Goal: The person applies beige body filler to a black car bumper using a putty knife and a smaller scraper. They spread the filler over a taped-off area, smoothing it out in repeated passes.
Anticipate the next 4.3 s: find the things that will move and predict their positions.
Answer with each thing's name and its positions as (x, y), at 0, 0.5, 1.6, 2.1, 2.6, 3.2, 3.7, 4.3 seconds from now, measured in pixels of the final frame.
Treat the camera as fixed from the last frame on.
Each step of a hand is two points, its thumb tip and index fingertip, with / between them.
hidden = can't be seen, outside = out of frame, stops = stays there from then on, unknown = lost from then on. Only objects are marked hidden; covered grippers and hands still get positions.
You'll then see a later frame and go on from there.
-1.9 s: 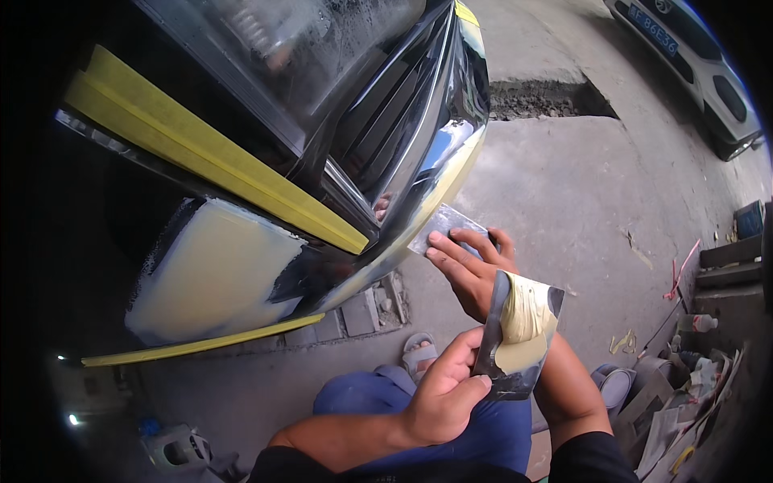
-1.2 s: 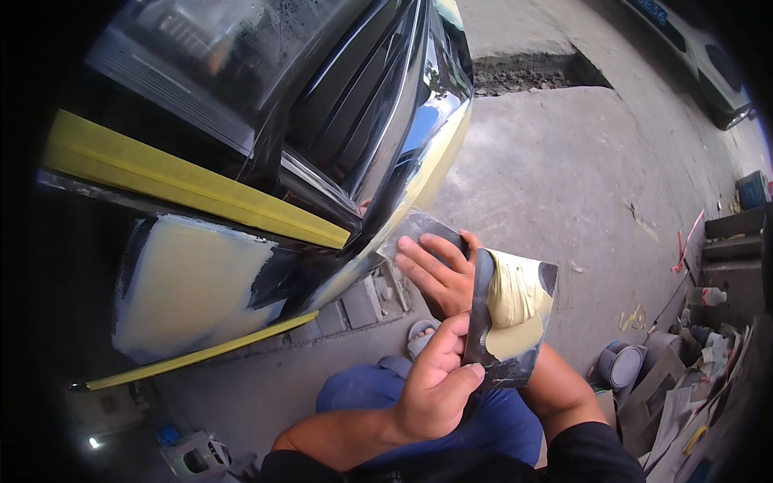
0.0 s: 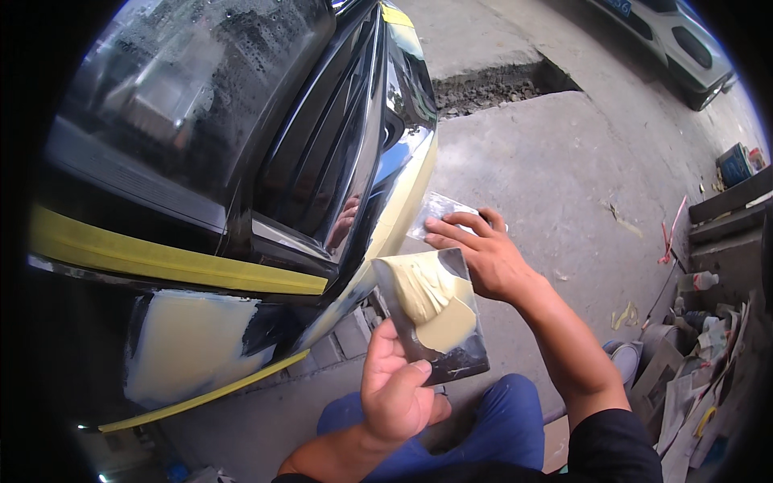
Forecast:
wide putty knife loaded with beige filler: (432, 316) (399, 280) (325, 314) (259, 349) (239, 373) (258, 379) (233, 385) hidden
small metal scraper: (452, 221) (473, 310) (431, 204) (400, 260) (376, 300) (395, 331) (370, 297) (375, 294)
left hand: (422, 367)/(414, 306) (408, 338)/(392, 281) (353, 376)/(307, 305) (298, 401)/(240, 341) (278, 415)/(214, 364) (291, 432)/(232, 364) (278, 427)/(211, 377) unknown
right hand: (458, 257)/(436, 237) (479, 351)/(471, 322) (429, 232)/(411, 203) (397, 294)/(383, 260) (371, 336)/(357, 309) (407, 367)/(389, 352) (374, 328)/(350, 317) (377, 323)/(355, 312)

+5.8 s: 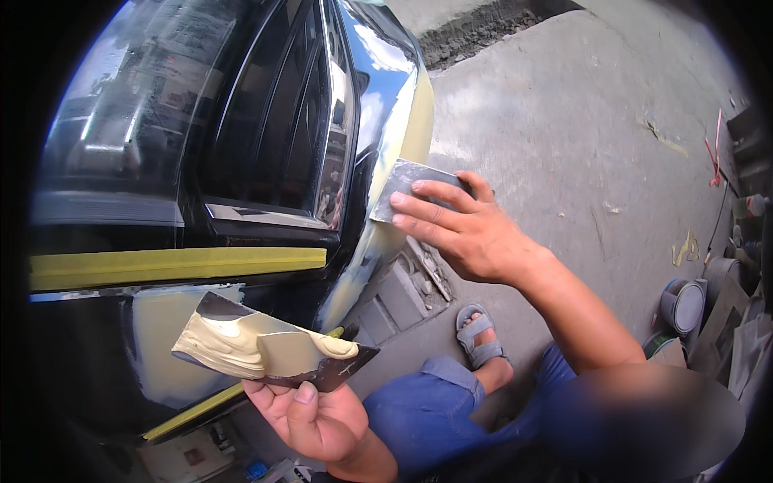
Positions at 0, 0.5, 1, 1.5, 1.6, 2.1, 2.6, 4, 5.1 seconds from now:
wide putty knife loaded with beige filler: (266, 344) (276, 329) (288, 315) (296, 304) (297, 305) (294, 306) (307, 293) (330, 278) (293, 289)
small metal scraper: (422, 197) (427, 185) (442, 95) (438, 145) (440, 152) (432, 116) (414, 228) (437, 280) (434, 155)
left hand: (307, 395)/(242, 341) (315, 382)/(254, 321) (321, 373)/(264, 309) (327, 364)/(272, 296) (327, 362)/(272, 298) (324, 361)/(271, 299) (332, 357)/(286, 288) (353, 343)/(309, 272) (337, 344)/(277, 302)
right hand: (437, 237)/(405, 222) (442, 222)/(408, 209) (455, 122)/(429, 104) (439, 180)/(406, 158) (445, 178)/(410, 154) (445, 142)/(412, 114) (436, 291)/(403, 244) (470, 330)/(437, 297) (443, 188)/(411, 178)

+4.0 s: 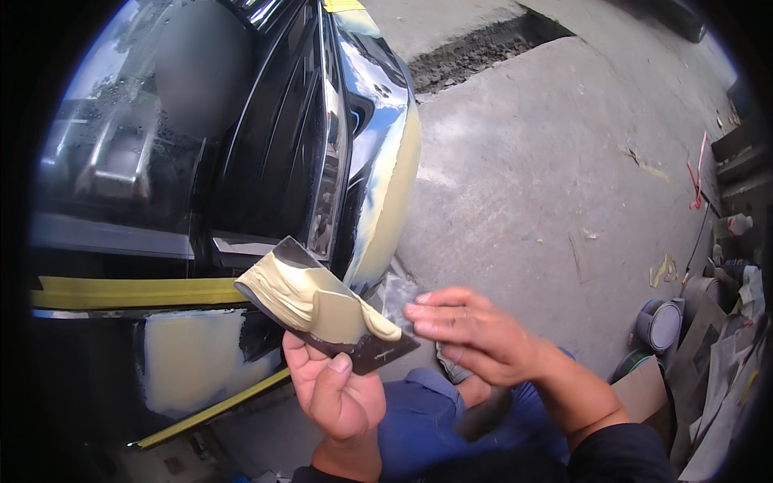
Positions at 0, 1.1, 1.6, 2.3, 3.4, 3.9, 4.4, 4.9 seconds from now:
wide putty knife loaded with beige filler: (321, 307) (287, 314) (285, 313) (291, 312) (311, 304) (287, 331) (297, 319) (302, 322)
small metal scraper: (417, 310) (417, 192) (413, 207) (412, 189) (422, 293) (400, 214) (425, 233) (415, 191)
left hand: (343, 365)/(302, 300) (327, 365)/(272, 325) (323, 366)/(268, 322) (328, 365)/(271, 320) (338, 362)/(290, 299) (326, 382)/(266, 329) (330, 372)/(277, 314) (336, 378)/(278, 318)
right hand: (446, 354)/(417, 326) (425, 224)/(395, 213) (424, 242)/(390, 232) (417, 223)/(389, 212) (448, 332)/(418, 303) (411, 248)/(374, 239) (441, 281)/(412, 256) (423, 223)/(397, 207)

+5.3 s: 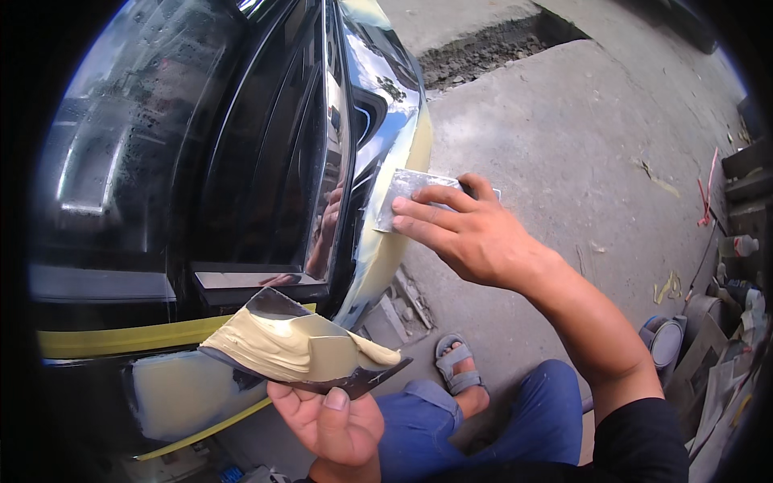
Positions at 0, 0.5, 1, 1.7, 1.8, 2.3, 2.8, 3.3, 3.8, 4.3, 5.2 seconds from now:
wide putty knife loaded with beige filler: (301, 345) (317, 325) (309, 333) (307, 336) (300, 342) (287, 346) (325, 338) (312, 317) (304, 324) (293, 331) (280, 360)
small metal scraper: (430, 204) (445, 267) (429, 169) (449, 171) (431, 148) (398, 309) (452, 340) (467, 304) (459, 159) (425, 160) (389, 293)
left hand: (337, 402)/(275, 338) (350, 384)/(296, 314) (343, 392)/(284, 324) (341, 391)/(278, 328) (336, 395)/(272, 333) (326, 398)/(268, 340) (354, 402)/(305, 334) (350, 382)/(303, 332) (343, 375)/(283, 324) (329, 374)/(285, 324) (322, 403)/(258, 356)
right hand: (436, 237)/(411, 224) (468, 308)/(446, 277) (436, 199)/(409, 185) (450, 202)/(445, 164) (434, 181)/(430, 144) (403, 337)/(394, 303) (468, 377)/(451, 347) (475, 341)/(456, 320) (459, 148)/(441, 135) (433, 174)/(423, 149) (382, 327)/(383, 290)

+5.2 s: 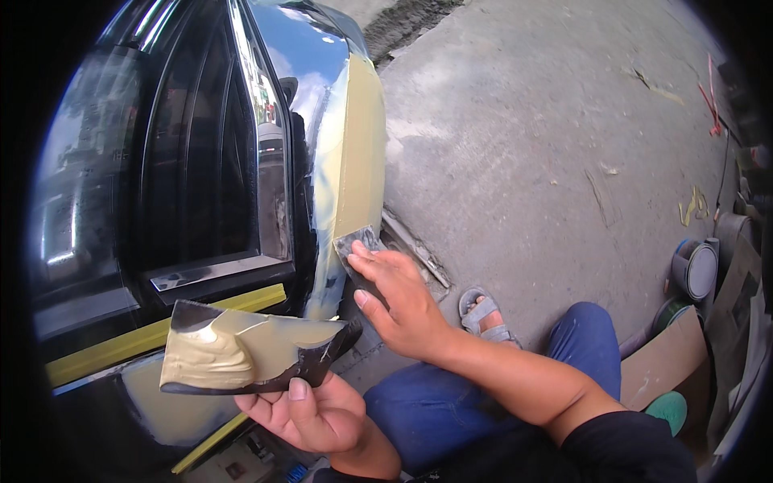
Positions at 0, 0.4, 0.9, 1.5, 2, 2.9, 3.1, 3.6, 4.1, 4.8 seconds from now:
wide putty knife loaded with beige filler: (251, 350) (290, 282) (271, 294) (273, 298) (254, 321) (237, 373) (232, 379) (232, 389) stops
small metal scraper: (366, 260) (363, 254) (430, 146) (393, 76) (368, 134) (356, 261) (351, 275) (361, 300) (367, 279) (362, 284)
left hand: (296, 389)/(234, 350) (326, 348)/(282, 298) (321, 361)/(258, 319) (319, 355)/(255, 312) (312, 358)/(266, 342) (270, 402)/(237, 388) (285, 411)/(221, 384) (283, 417)/(217, 399) (290, 419)/(221, 401) (287, 418)/(218, 407)
right hand: (367, 298)/(357, 258) (409, 316)/(371, 290) (442, 178)/(419, 148) (380, 65)/(368, 62) (380, 153)/(367, 129) (355, 302)/(349, 263) (348, 318)/(342, 282) (367, 334)/(352, 312) (376, 304)/(352, 303) (372, 311)/(351, 307)

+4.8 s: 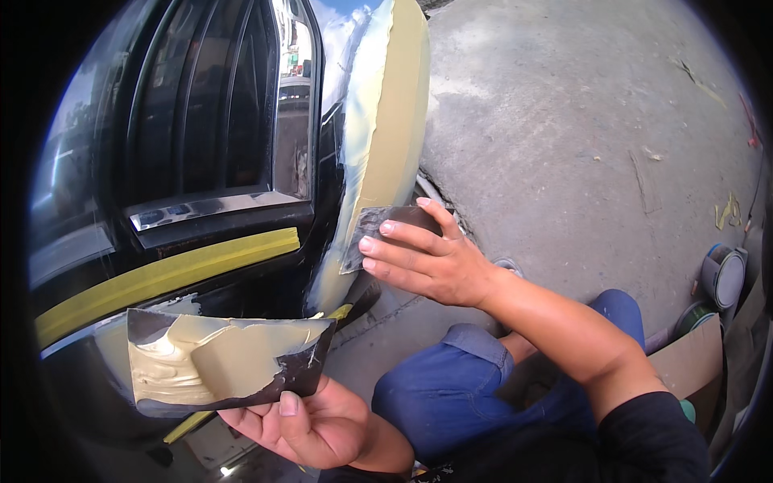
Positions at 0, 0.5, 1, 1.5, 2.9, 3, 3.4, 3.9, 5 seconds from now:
wide putty knife loaded with beige filler: (226, 361) (227, 370) (232, 365) (226, 382) (255, 335) (255, 334) (256, 342) (246, 356) (242, 352)
small metal scraper: (391, 239) (383, 247) (426, 221) (370, 273) outside (418, 1) (411, 77) (392, 202) (396, 212)
left hand: (290, 395)/(209, 376) (290, 403)/(211, 385) (284, 408)/(214, 372) (279, 419)/(209, 387) (308, 393)/(234, 338) (309, 391)/(235, 337) (309, 396)/(232, 346) (298, 406)/(230, 356) (293, 401)/(218, 354)
right hand: (399, 272)/(377, 265) (393, 283)/(368, 279) (438, 267)/(412, 239) (384, 318)/(356, 292) (434, 15)/outside (433, 26)/(411, 2) (429, 130)/(396, 84) (398, 260)/(372, 220) (402, 270)/(373, 235)

